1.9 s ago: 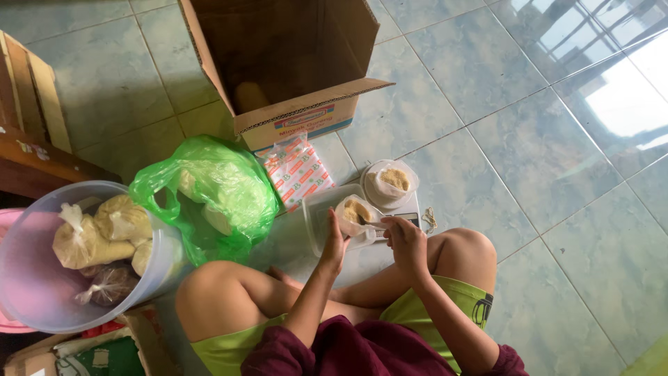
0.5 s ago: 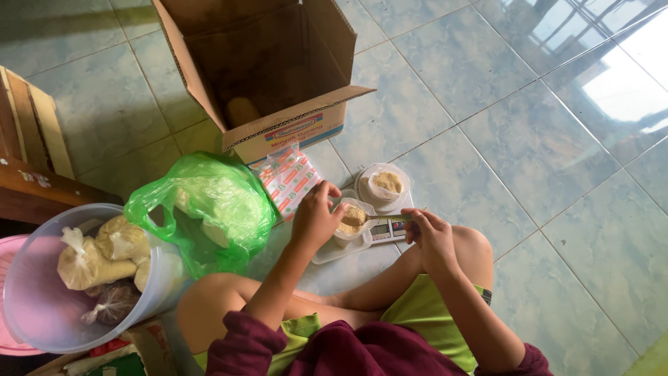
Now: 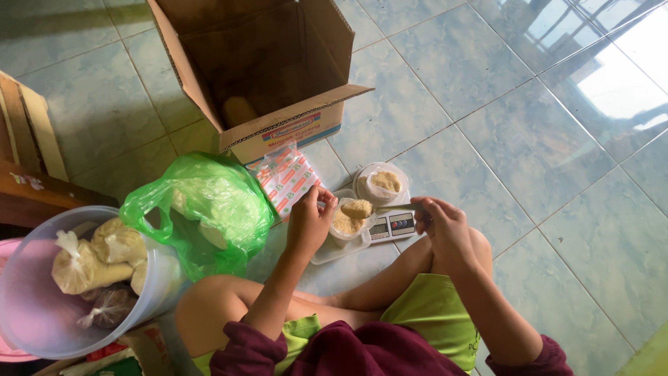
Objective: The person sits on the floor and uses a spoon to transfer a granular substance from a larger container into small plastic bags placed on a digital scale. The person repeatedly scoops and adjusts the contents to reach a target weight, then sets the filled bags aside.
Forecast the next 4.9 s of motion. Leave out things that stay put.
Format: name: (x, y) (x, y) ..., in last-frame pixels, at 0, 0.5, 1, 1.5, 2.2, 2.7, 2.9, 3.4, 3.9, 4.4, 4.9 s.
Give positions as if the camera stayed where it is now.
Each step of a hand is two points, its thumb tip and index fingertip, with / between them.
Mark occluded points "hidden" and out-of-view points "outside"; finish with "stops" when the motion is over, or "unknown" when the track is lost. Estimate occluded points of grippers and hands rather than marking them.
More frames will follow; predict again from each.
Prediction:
metal spoon: (384, 208) (415, 181) (407, 177) (372, 212) (362, 220) (369, 225) (370, 226) (373, 224) (377, 217) (382, 212) (391, 199)
left hand: (335, 200)/(330, 200) (329, 194)/(325, 198) (341, 208)/(321, 207) (339, 224)/(325, 219) (337, 230)/(327, 223) (340, 229)/(331, 224) (340, 229)/(332, 225) (339, 231)/(332, 227) (338, 232)/(336, 214) stops
right hand: (427, 203)/(415, 202) (455, 179)/(442, 179) (414, 183)/(409, 177) (398, 226)/(386, 214) (365, 233)/(356, 222) (380, 225)/(372, 220) (383, 223)/(375, 222) (397, 219)/(387, 219) (414, 209)/(402, 211) (421, 203)/(408, 205) (435, 193)/(422, 193)

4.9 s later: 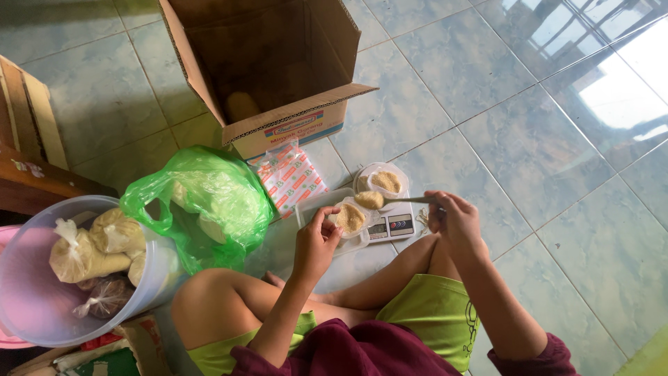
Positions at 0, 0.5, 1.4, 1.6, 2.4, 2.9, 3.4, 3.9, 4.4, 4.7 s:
metal spoon: (397, 200) (417, 178) (421, 174) (413, 189) (366, 219) (369, 225) (370, 224) (377, 215) stops
left hand: (342, 228)/(339, 212) (342, 228)/(338, 212) (341, 229)/(339, 213) (342, 230)/(339, 214) (341, 229)/(338, 213) (343, 230)/(340, 213) (344, 231)/(341, 215) (343, 230)/(338, 216) (342, 232)/(341, 226) (344, 223)/(332, 217)
right hand: (441, 195)/(428, 195) (444, 173)/(435, 173) (444, 173)/(435, 171) (452, 189)/(439, 187) (369, 230)/(361, 222) (387, 223)/(376, 220) (392, 217)/(382, 219) (410, 208)/(400, 209) (416, 204)/(405, 206) (417, 204)/(405, 206)

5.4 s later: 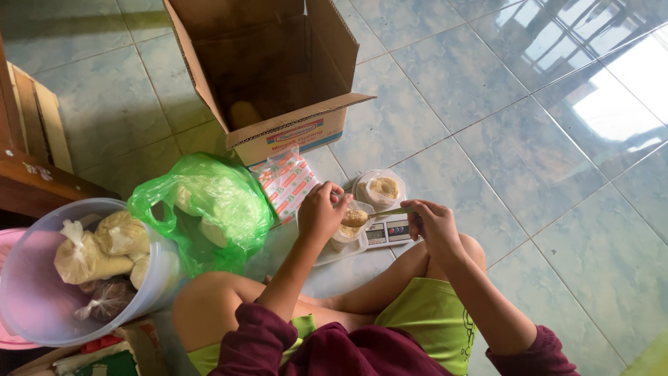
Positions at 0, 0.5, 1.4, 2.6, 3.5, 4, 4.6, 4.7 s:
metal spoon: (381, 213) (397, 194) (398, 183) (354, 217) (366, 227) (368, 224) (374, 212) (374, 210)
left hand: (350, 197)/(338, 196) (333, 202)/(329, 210) (342, 216)/(330, 219) (338, 230)/(328, 221) (344, 228)/(336, 222) stops
right hand: (415, 203)/(403, 206) (440, 187)/(428, 188) (413, 180)/(404, 177) (351, 227)/(346, 219) (382, 227)/(373, 224) (385, 216)/(377, 219) (405, 204)/(394, 206) (408, 200)/(397, 203)

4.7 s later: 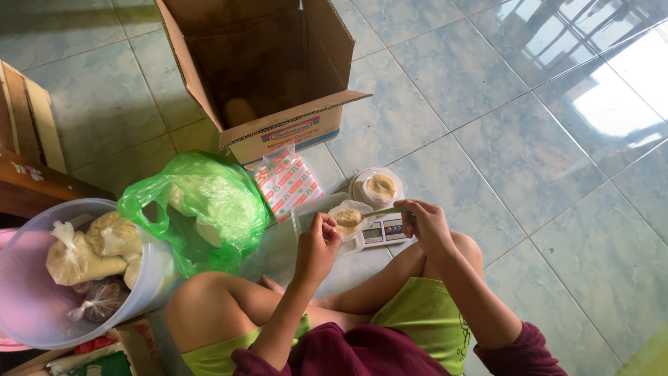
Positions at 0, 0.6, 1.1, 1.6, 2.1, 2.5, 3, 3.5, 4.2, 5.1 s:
metal spoon: (374, 212) (377, 210) (392, 195) (406, 182) (418, 179) (377, 213) (362, 230) (363, 222) (367, 230) (374, 225)
left hand: (340, 232)/(333, 225) (342, 227)/(329, 224) (335, 222)/(326, 225) (345, 208)/(336, 201) (351, 196)/(348, 193) (343, 200)/(339, 198) (347, 208)/(333, 197) (348, 229)/(328, 234) (350, 235)/(339, 240) (344, 236)/(335, 238)
right hand: (408, 202)/(397, 205) (413, 200)/(402, 203) (433, 185)/(421, 187) (431, 178)/(422, 176) (440, 177)/(432, 175) (395, 223)/(388, 214) (372, 236)/(366, 229) (369, 228)/(368, 222) (377, 227)/(376, 228) (397, 220)/(386, 228)

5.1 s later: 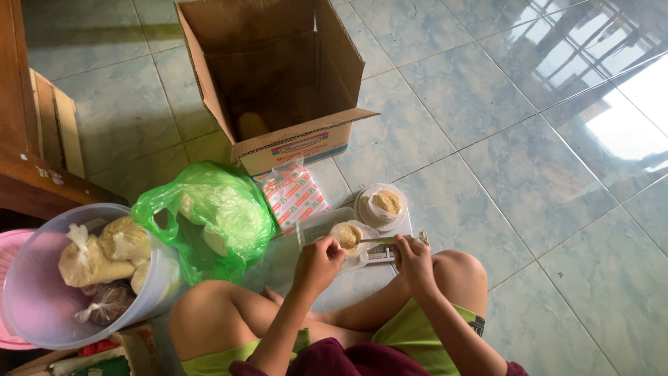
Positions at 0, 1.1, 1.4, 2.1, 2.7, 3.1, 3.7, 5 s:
metal spoon: (376, 240) (383, 236) (385, 238) (388, 233) (415, 200) (405, 196) (398, 199) (360, 243)
left hand: (344, 251)/(335, 252) (338, 234)/(326, 232) (352, 222)/(352, 218) (351, 203)/(345, 206) (317, 213)/(320, 216) (316, 218)/(319, 222) (318, 221)/(322, 225) (343, 232)/(334, 227)
right hand: (398, 236)/(388, 243) (418, 231)/(406, 237) (419, 234)/(408, 241) (426, 229)/(413, 236) (451, 202)/(438, 208) (411, 200)/(410, 203) (410, 195)/(411, 203) (367, 252)/(366, 248)

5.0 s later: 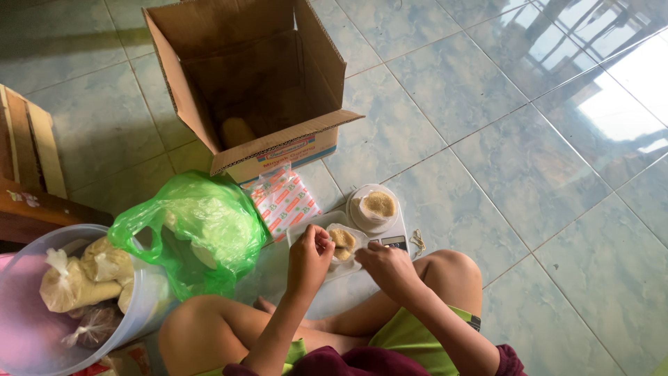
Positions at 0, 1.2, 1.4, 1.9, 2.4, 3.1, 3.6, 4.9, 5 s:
metal spoon: (353, 252) (369, 244) (371, 244) (372, 240) (376, 235) (403, 203) (389, 204) (359, 242) (351, 244)
left hand: (334, 242)/(325, 238) (334, 244)/(329, 241) (338, 247)/(346, 238) (338, 232)/(340, 227) (326, 229)/(327, 226) (317, 230)/(322, 229) (315, 230)/(320, 229) (330, 243)/(319, 237) (327, 241)/(319, 239)
right hand: (361, 262)/(360, 257) (392, 243)/(383, 246) (394, 243)/(385, 248) (402, 240)/(394, 243) (412, 234)/(402, 239) (436, 205)/(427, 209) (404, 204)/(404, 207) (368, 252)/(363, 246) (357, 258)/(350, 248)

